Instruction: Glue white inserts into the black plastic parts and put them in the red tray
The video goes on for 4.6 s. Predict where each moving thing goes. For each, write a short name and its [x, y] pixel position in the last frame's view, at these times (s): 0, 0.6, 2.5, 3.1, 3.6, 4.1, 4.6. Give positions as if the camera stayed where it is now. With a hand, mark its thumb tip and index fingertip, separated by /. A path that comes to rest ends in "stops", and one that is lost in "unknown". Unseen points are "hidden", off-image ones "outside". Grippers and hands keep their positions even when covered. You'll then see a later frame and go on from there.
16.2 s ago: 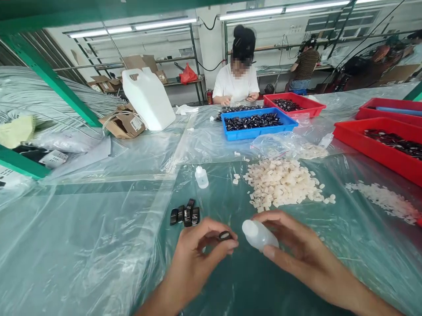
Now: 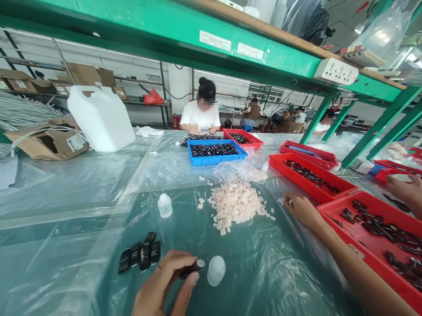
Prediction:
translucent glue bottle: [216, 270] [216, 270] [216, 270] [216, 270] [216, 270] [216, 274] [223, 258]
black plastic part: [155, 253] [155, 253] [155, 253] [155, 253] [157, 250] [159, 248] [188, 264]
right hand: [281, 204]/[283, 200] [239, 225]/[239, 228] [197, 292]/[192, 277] [309, 168]/[308, 168] [247, 219]/[240, 211] [222, 284]/[212, 266] [232, 265]/[223, 249]

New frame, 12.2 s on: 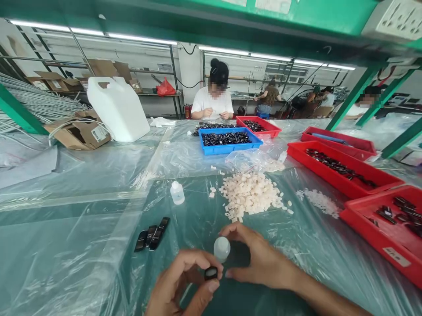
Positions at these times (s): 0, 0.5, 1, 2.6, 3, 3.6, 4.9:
small white insert: hidden hidden [240, 221] hidden [222, 275] [219, 278] [213, 274]
right hand: [228, 265]/[226, 236] [237, 222]/[239, 221] [236, 223]/[237, 225] [295, 197]/[296, 193] [293, 202]/[294, 203] [233, 283]/[219, 283] [231, 281]/[222, 271]

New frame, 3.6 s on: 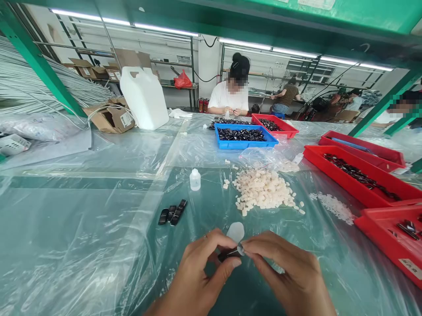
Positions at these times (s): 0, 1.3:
left hand: [237, 253]/[241, 255] [228, 253]/[233, 257]

